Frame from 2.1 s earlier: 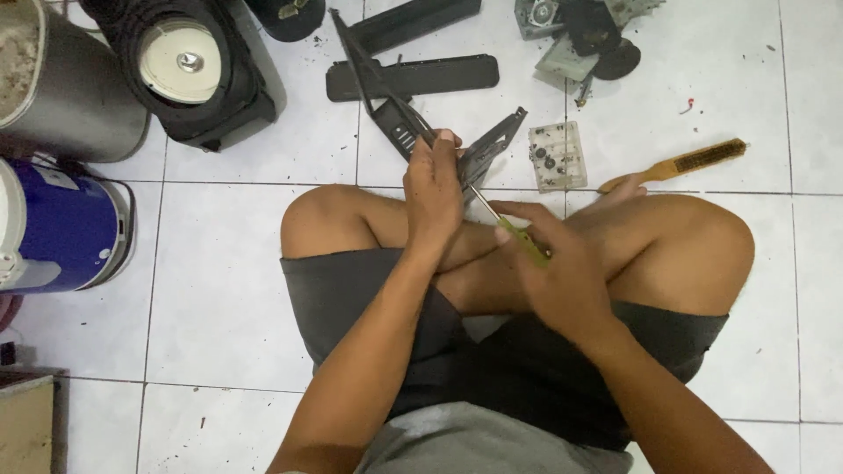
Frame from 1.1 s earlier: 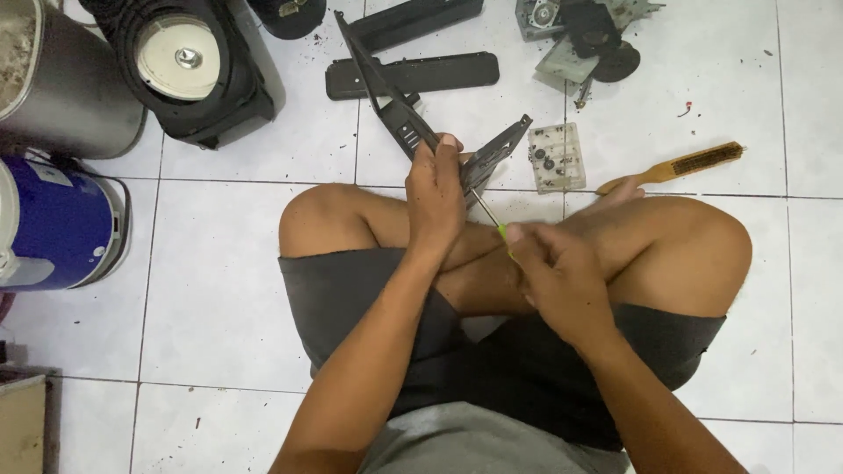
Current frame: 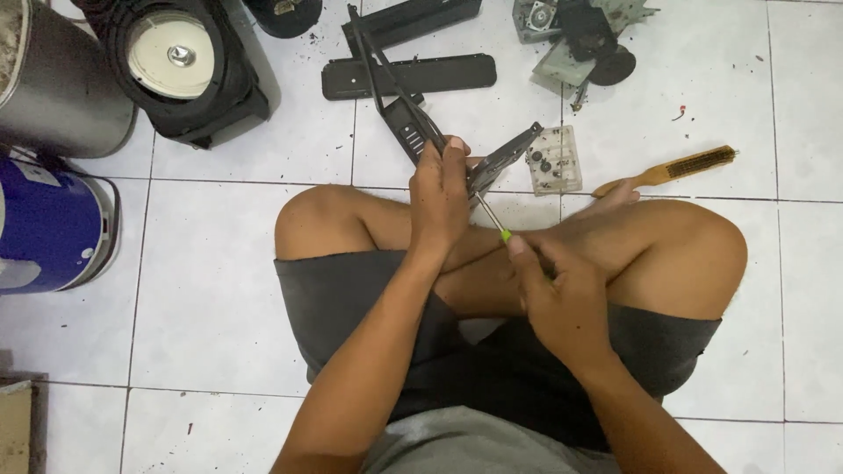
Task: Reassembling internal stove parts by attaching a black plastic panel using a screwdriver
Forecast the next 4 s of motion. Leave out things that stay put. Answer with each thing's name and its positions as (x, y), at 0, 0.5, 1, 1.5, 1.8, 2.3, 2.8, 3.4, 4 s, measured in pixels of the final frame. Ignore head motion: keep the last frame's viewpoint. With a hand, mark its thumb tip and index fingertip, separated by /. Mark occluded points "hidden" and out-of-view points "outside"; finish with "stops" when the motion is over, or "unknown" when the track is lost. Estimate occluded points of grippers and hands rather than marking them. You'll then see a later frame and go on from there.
black metal stove frame: (414, 129) (417, 130) (420, 129) (443, 115) (452, 115) (462, 113) (463, 124) (424, 113) (425, 114)
green-handled screwdriver: (507, 237) (507, 237) (512, 239) (521, 247) (532, 249) (530, 248) (524, 250) (507, 236) (496, 218)
left hand: (456, 142)/(474, 158) (456, 143)/(476, 160) (461, 140)/(478, 157) (474, 140)/(487, 161) (471, 140)/(492, 161) (474, 143)/(491, 164) (462, 147)/(484, 163) (455, 132)/(471, 157) (456, 134)/(474, 158)
right hand: (514, 236)/(500, 262) (509, 243)/(507, 231) (511, 243)/(510, 225) (503, 254)/(532, 233) (523, 252)/(524, 246) (534, 248)/(523, 258) (508, 258)/(515, 230) (492, 235)/(492, 212) (492, 241)/(497, 213)

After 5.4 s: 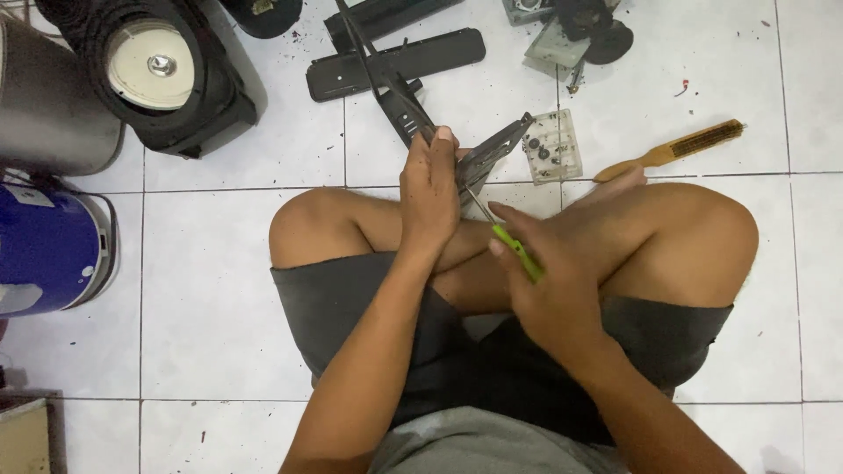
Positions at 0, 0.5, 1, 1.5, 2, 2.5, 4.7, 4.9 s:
black metal stove frame: (410, 116) (413, 117) (412, 113) (415, 113) (413, 106) (409, 105) (452, 113) (451, 111)
green-handled screwdriver: (504, 236) (498, 241) (487, 219) (496, 245) (522, 238) (576, 156) (554, 165) (556, 164)
left hand: (440, 129)/(462, 152) (443, 131)/(463, 153) (442, 133)/(465, 153) (440, 133)/(462, 153) (450, 130)/(452, 122) (412, 121)/(438, 109) (352, 376)/(387, 347) (373, 309)/(394, 287)
right hand: (493, 243)/(488, 201) (497, 234)/(492, 215) (488, 245)/(479, 205) (493, 232)/(484, 213) (515, 246)/(503, 238) (517, 171)/(526, 134) (519, 177)/(515, 159) (517, 175)/(513, 157)

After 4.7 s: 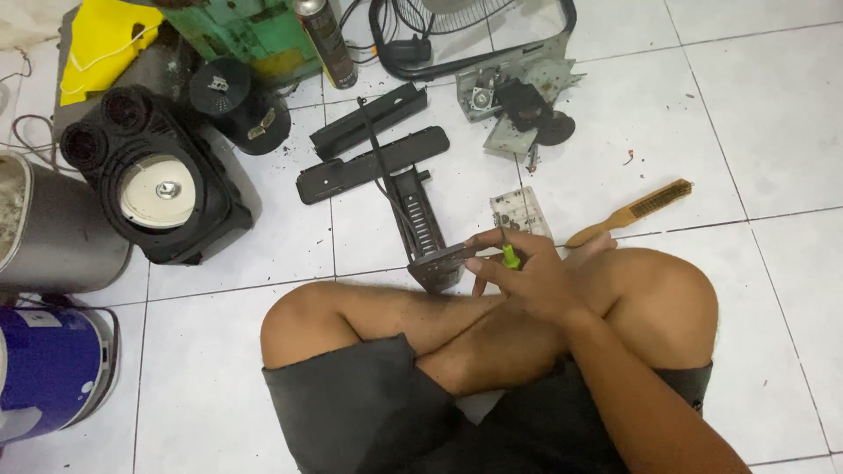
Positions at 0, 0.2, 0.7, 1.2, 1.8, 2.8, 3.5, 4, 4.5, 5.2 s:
black metal stove frame: (415, 217) (413, 216) (415, 221) (401, 204) (397, 190) (417, 222) (419, 225) (436, 225) (437, 214) (430, 232)
green-handled screwdriver: (508, 250) (509, 250) (504, 249) (514, 228) (513, 248) (501, 229) (500, 215) (513, 217) (514, 215) (524, 221)
left hand: outside/(358, 445) (340, 411)/(362, 386) (443, 304)/(395, 248) (424, 271)/(414, 239) (359, 170)/(355, 152) (360, 212)/(413, 220) (360, 200)/(397, 201) (386, 185)/(423, 191) (402, 195)/(428, 192) (441, 208)/(438, 185)
right hand: (480, 264)/(475, 248) (476, 263)/(472, 247) (472, 265)/(468, 244) (493, 242)/(482, 232) (487, 261)/(472, 242) (461, 228)/(447, 212) (464, 213)/(445, 200) (479, 214)/(464, 196) (484, 211)/(469, 194) (500, 205)/(497, 195)

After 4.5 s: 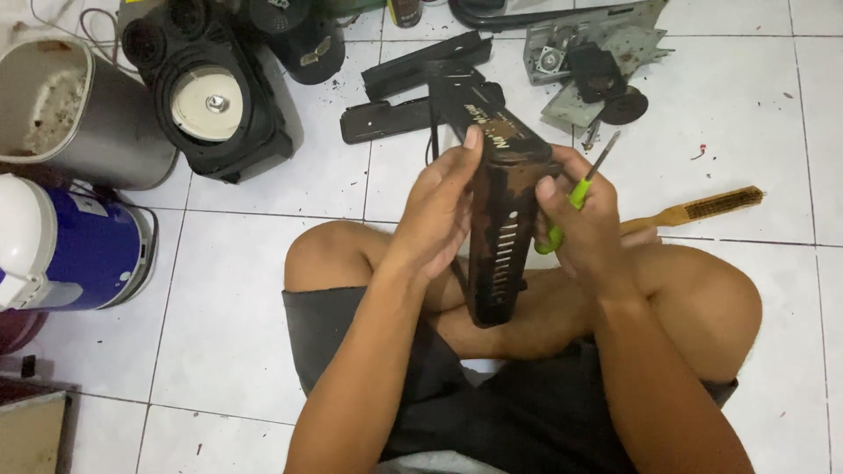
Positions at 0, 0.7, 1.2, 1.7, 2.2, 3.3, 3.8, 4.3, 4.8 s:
black metal stove frame: (498, 171) (491, 185) (459, 178) (428, 125) (417, 139) (425, 174) (467, 141) (426, 135) (419, 121)
green-handled screwdriver: (581, 188) (581, 200) (570, 163) (620, 163) (584, 204) (554, 182) (549, 170) (573, 161) (564, 182)
left hand: (471, 141)/(492, 146) (513, 159)/(508, 138) (503, 176)/(485, 157) (527, 210)/(502, 154) (516, 220)/(497, 181) (470, 182)/(453, 163) (527, 205)/(497, 175) (513, 229)/(511, 186) (498, 222)/(512, 188)
right hand: (550, 176)/(535, 157) (561, 178)/(558, 168) (598, 149)/(594, 163) (633, 198)/(601, 189) (619, 223)/(589, 257) (573, 190)/(551, 215) (557, 185)/(538, 191) (571, 181)/(553, 191) (543, 195)/(544, 198)

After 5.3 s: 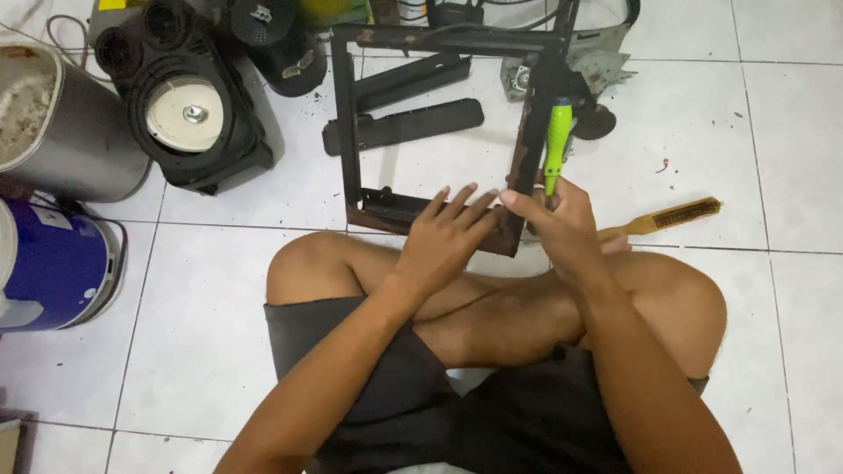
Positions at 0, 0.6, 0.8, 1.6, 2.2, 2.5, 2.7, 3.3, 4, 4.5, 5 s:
black metal stove frame: (445, 138) (459, 118) (441, 124) (412, 155) (416, 174) (407, 179) (401, 185) (404, 193) (404, 196) (416, 201) (416, 201)
green-handled screwdriver: (553, 161) (540, 171) (520, 179) (490, 232) (486, 235) (485, 240) stops
long flat black panel: (404, 125) (404, 125) (404, 125) (404, 125) (404, 125) (404, 125) (404, 125) (402, 132) (402, 102) (408, 37) (366, 78)
left hand: (482, 229)/(497, 209) (386, 187)/(379, 169) (394, 206)/(366, 177) (406, 212)/(371, 183) (387, 223)/(364, 184) (370, 224)/(341, 176) (354, 222)/(331, 174) (351, 219)/(341, 164) (362, 207)/(320, 150) (330, 175)/(279, 114) (429, 138)/(334, 20)
right hand: (506, 189)/(520, 191) (506, 181)/(495, 188) (504, 186)/(500, 213) (506, 249)/(513, 244) (510, 256)/(511, 246) (507, 251)/(511, 246) (517, 230)/(524, 225) (484, 140)/(483, 116) (456, 111)/(470, 71) (432, 57)/outside (357, 188)/outside

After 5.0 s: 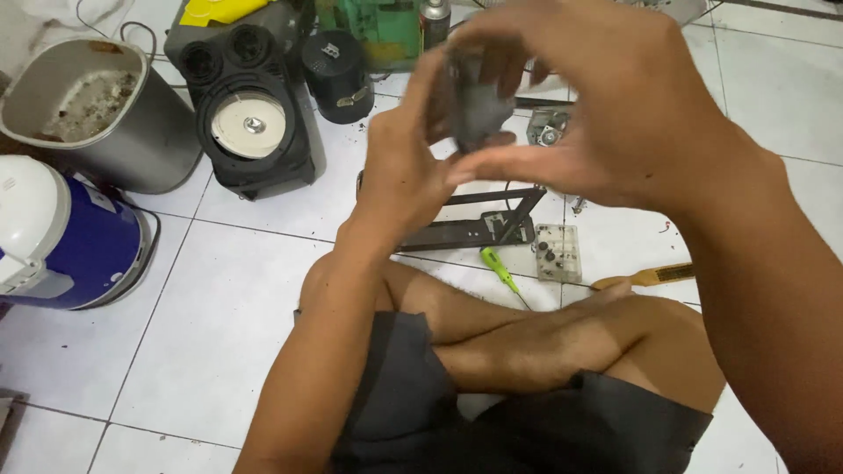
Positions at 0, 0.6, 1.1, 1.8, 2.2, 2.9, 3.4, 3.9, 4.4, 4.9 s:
long flat black panel: (474, 99) (440, 125) (489, 130) (471, 157) stops
left hand: (503, 154)/(461, 55) (390, 152)/(367, 97) (362, 124)/(366, 94) (350, 165)/(356, 143) (351, 171)/(357, 151) (351, 175)/(360, 157) (356, 175)/(369, 161) (344, 171)/(369, 164) (359, 173)/(371, 167) (351, 160)/(369, 156)
right hand: (460, 177)/(464, 25) (549, 182)/(550, 95) (600, 143)/(590, 116) (576, 156)/(567, 128) (569, 159)/(561, 132) (574, 164)/(565, 135) (562, 173)/(554, 154) (546, 169)/(543, 165) (551, 167)/(547, 169) (544, 164)/(537, 166)

